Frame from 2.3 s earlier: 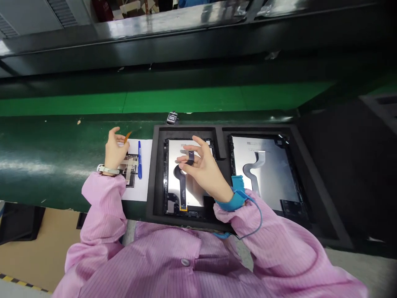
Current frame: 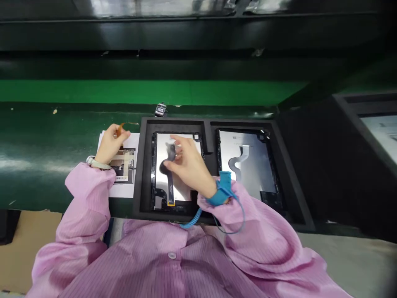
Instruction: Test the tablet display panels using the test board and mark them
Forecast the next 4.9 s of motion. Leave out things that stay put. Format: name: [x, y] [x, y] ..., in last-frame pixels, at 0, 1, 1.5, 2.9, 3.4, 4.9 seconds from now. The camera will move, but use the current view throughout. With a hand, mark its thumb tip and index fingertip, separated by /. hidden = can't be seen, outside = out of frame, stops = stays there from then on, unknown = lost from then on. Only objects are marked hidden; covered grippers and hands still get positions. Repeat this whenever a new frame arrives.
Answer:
left hand: [126, 131]/[125, 134] [138, 145]/[136, 153] [136, 146]/[132, 152] [142, 149]/[139, 157] [144, 159]/[142, 166] [147, 159]/[145, 163]
right hand: [168, 162]/[170, 137] [176, 142]/[173, 144] [172, 139]/[173, 132] [157, 153]/[153, 165] [150, 161]/[152, 166] [149, 161]/[151, 165]

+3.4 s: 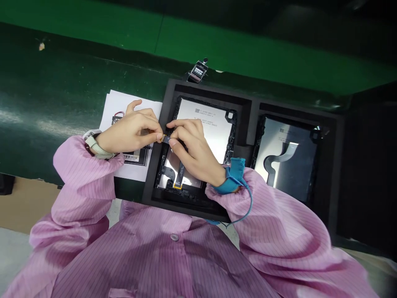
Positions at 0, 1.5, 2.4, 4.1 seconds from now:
tablet display panel with flex cable: [197, 151] [197, 151] [192, 151] [119, 119]
left hand: [162, 136]/[157, 144] [166, 137]/[161, 141] [137, 162]/[144, 146] [83, 113]/[94, 101]
right hand: [171, 140]/[171, 147] [169, 140]/[169, 146] [214, 167]/[230, 151] [163, 229]/[175, 147]

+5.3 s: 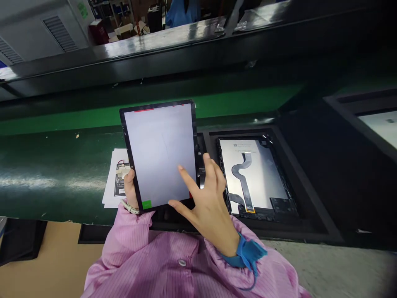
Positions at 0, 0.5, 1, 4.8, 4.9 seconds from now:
tablet display panel with flex cable: [161, 155] [172, 170] hidden [176, 159] [177, 158]
left hand: [131, 165]/[149, 160] [139, 180]/[153, 171] unknown
right hand: [172, 198]/[182, 165] [159, 183]/[159, 159] [203, 175]/[203, 157] unknown

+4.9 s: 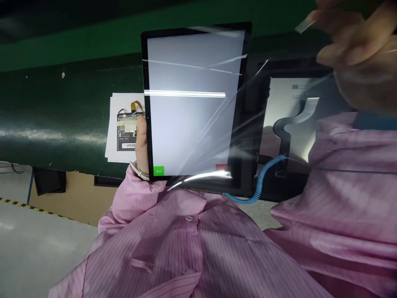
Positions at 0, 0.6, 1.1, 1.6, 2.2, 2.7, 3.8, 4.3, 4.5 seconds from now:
tablet display panel with flex cable: [194, 103] [195, 101] [188, 115] [176, 121] [173, 122] [179, 118] [202, 126] [194, 131] [189, 132]
left hand: [138, 115]/[165, 104] [142, 116]/[161, 106] [128, 118]/[171, 106] [133, 116]/[169, 102] [134, 108]/[171, 109] [198, 110]/[205, 83] [140, 151]/[143, 139] [145, 123]/[148, 115] [144, 121]/[142, 128]

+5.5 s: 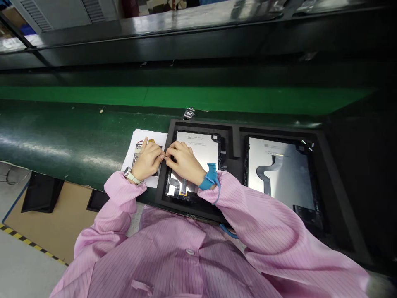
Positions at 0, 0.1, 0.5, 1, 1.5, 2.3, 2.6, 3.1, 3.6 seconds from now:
blue marker pen: hidden hidden hidden hidden [249, 130] [226, 203] [221, 201] [228, 200] [237, 223]
blue pen cap: hidden hidden hidden hidden [219, 150] [177, 195] [180, 194] [184, 197] [203, 223]
left hand: [166, 155]/[169, 157] [156, 148]/[157, 141] [149, 165]/[137, 150] [149, 165]/[135, 150] [185, 175]/[183, 157] [175, 195]/[183, 194] [178, 196]/[185, 196] [183, 197]/[190, 199] [202, 223]/[205, 232]
right hand: [165, 158]/[166, 162] [168, 155]/[170, 160] [204, 131]/[202, 126] [200, 117]/[206, 123] [249, 98]/[236, 124] [206, 185]/[205, 189] [199, 186]/[206, 197] [207, 189]/[212, 200] [207, 208]/[191, 203]

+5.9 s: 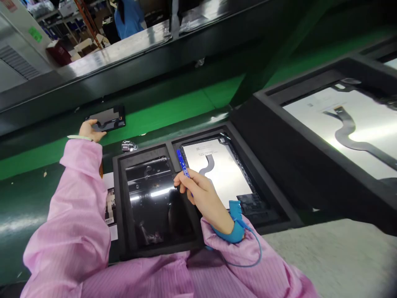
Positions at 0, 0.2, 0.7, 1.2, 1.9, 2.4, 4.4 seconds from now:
tablet display panel with flex cable: [107, 120] [92, 130] stops
tablet display panel with flex cable: [155, 201] [155, 201] [155, 201] [189, 185] [156, 191] stops
blue marker pen: [184, 168] [172, 183] [164, 201] [225, 178] [176, 193] [189, 240] [274, 211]
blue pen cap: hidden hidden hidden hidden hidden [171, 259] [139, 236]
left hand: [99, 120]/[96, 118] [86, 143]/[85, 138] [120, 215]/[120, 198] [141, 213]/[151, 191] [142, 221]/[141, 202] [174, 265]/[177, 275] [141, 236]/[145, 223]
right hand: [179, 174]/[175, 183] [169, 188]/[168, 190] [160, 208]/[163, 198] [201, 198]/[197, 181] [173, 199]/[172, 183] [168, 232]/[177, 254] [235, 200]/[247, 214]

